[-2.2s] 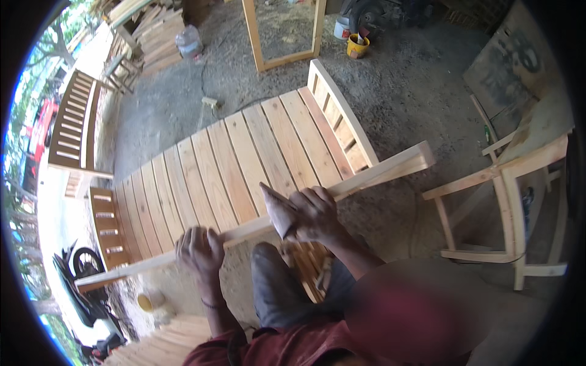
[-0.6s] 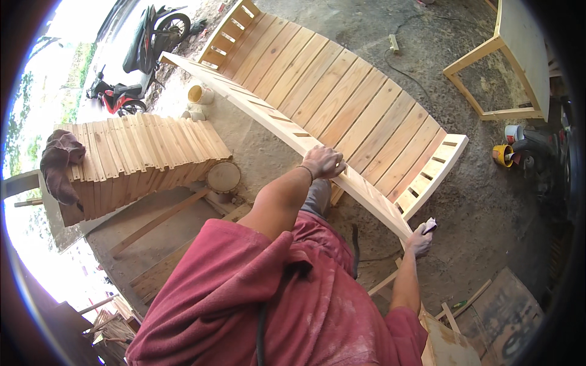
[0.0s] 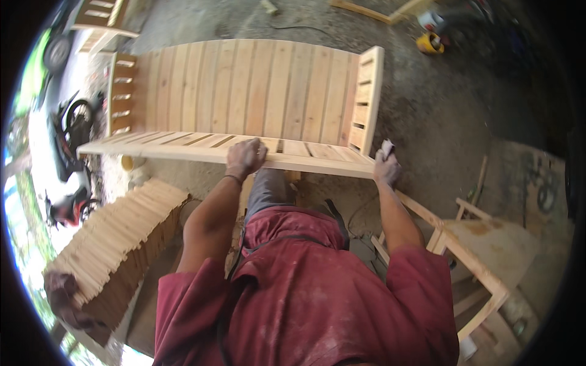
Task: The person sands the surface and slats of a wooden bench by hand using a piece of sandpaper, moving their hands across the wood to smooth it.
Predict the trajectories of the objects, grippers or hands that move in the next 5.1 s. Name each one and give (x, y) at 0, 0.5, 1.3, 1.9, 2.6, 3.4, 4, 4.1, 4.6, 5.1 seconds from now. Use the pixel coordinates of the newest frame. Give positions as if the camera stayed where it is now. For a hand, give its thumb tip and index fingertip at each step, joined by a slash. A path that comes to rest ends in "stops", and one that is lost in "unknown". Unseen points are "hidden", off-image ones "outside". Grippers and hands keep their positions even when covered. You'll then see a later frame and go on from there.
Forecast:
folded piece of sandpaper: (387, 148) (386, 149) (391, 148) (390, 149) (392, 149) (230, 122) (268, 113) (249, 112) (181, 109) (110, 134)
left hand: (264, 147)/(256, 148) (262, 146)/(255, 148) (265, 146)/(259, 150) (265, 145)/(258, 148) (266, 145)/(261, 148) (206, 186)/(204, 175) (191, 232)/(195, 233) (178, 228)/(182, 228) (110, 163)/(114, 163) (109, 134)/(113, 133)
right hand: (380, 150)/(385, 153) (380, 150)/(385, 153) (383, 150)/(390, 149) (382, 149)/(389, 151) (383, 150)/(391, 151) (222, 127)/(234, 116) (258, 114)/(269, 105) (258, 117)/(271, 112) (176, 108)/(184, 109) (108, 136)/(112, 135)

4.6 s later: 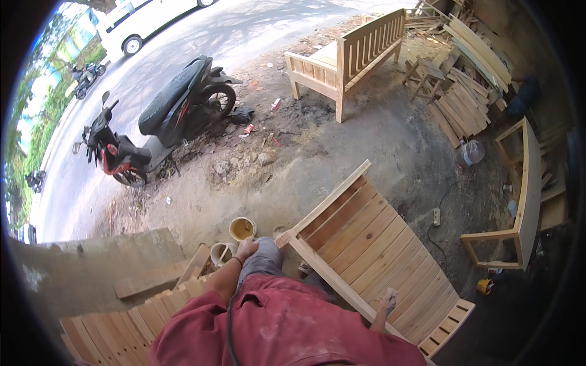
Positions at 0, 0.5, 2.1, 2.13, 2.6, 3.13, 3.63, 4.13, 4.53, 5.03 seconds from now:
folded piece of sandpaper: (391, 293) (335, 263) (304, 226) (295, 224) (292, 229) (294, 237) (296, 239) (297, 234) stops
left hand: (257, 242)/(256, 242) (272, 206)/(271, 204) (352, 174)/(362, 185) (351, 175)/(361, 185) (352, 179)/(365, 183) (353, 183)/(368, 185) stops
right hand: (392, 291)/(388, 291) (332, 262)/(334, 265) (299, 223)/(306, 229) (294, 216)/(300, 222) (288, 223)/(289, 228) (297, 232)/(296, 241) (297, 234)/(298, 238) (297, 235)/(298, 236) (296, 235)/(298, 239) (296, 235)/(298, 241)

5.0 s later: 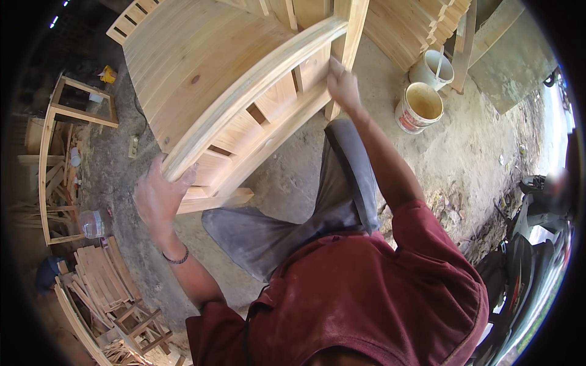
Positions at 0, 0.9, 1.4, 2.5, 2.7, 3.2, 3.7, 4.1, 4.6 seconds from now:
folded piece of sandpaper: (334, 66) (332, 45) (317, 43) (328, 53) (321, 47) (334, 94) (304, 81) (303, 87) (300, 88)
right hand: (332, 62)/(325, 53) (328, 58)/(323, 60) (315, 63)/(312, 59) (317, 62)/(312, 53) (317, 62)/(311, 53) (337, 105)/(330, 86) (304, 101)/(297, 87) (296, 94)/(288, 92) (299, 94)/(290, 78)

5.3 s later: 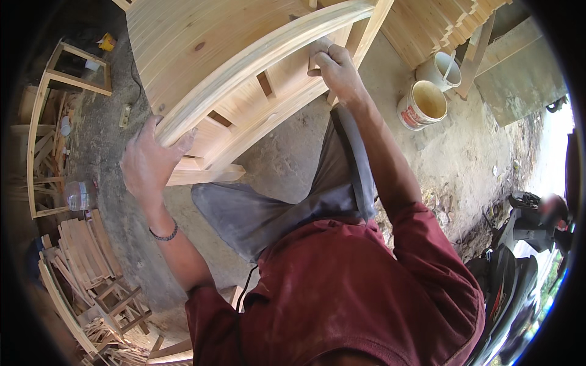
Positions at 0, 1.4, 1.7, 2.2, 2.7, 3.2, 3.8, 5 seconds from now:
folded piece of sandpaper: (318, 48) (320, 63) (318, 68) (318, 74) (317, 72) (318, 73) (316, 54) (301, 87)
right hand: (314, 64)/(307, 63) (310, 71)/(304, 68) (311, 71)/(305, 65) (308, 78)/(302, 65) (310, 76)/(301, 69) (314, 78)/(307, 69) (315, 77)/(310, 60) (310, 117)/(303, 105)

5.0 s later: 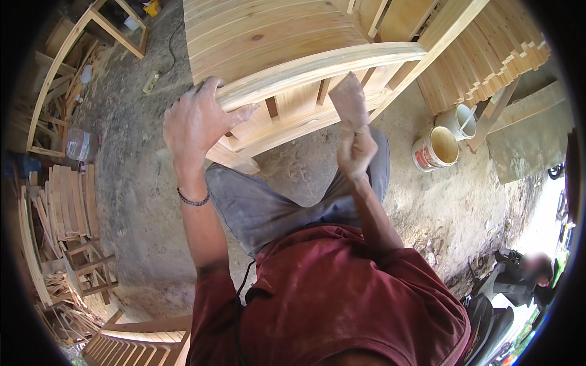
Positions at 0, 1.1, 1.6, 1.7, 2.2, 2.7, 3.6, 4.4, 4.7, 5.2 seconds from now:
folded piece of sandpaper: (349, 101) (334, 93) (324, 84) (327, 99) (326, 102) (326, 101) (327, 84) (331, 91) (321, 103) (323, 99)
right hand: (349, 129)/(347, 117) (323, 106)/(320, 97) (315, 105)/(313, 92) (314, 109)/(314, 94) (317, 108)/(318, 91) (316, 108)/(316, 99) (316, 102)/(319, 88) (320, 98)/(320, 91) (317, 103)/(318, 97) (322, 105)/(319, 97)

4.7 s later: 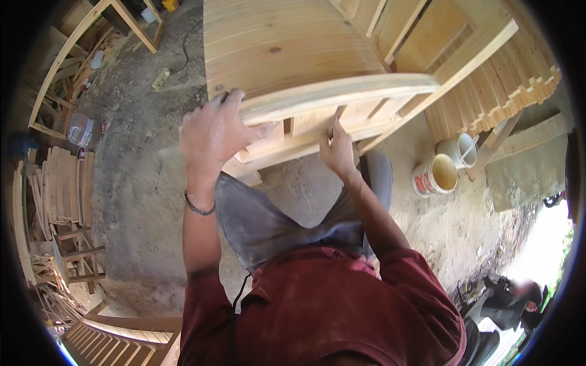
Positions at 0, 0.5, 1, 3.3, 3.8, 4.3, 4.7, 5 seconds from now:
folded piece of sandpaper: (332, 124) (334, 121) (353, 174) (325, 163) (299, 138) (294, 119) (290, 133) (289, 135)
left hand: (268, 129)/(234, 95) (265, 128)/(233, 93) (267, 121)/(246, 94) (229, 83)/(216, 65) (224, 84)/(215, 82) (225, 85)/(219, 85) stops
right hand: (328, 124)/(329, 118) (332, 126)/(330, 118) (364, 178)/(358, 172) (333, 177)/(328, 167) (301, 152)/(296, 131) (284, 136)/(286, 125) (283, 142)/(288, 115) (281, 143)/(286, 145)

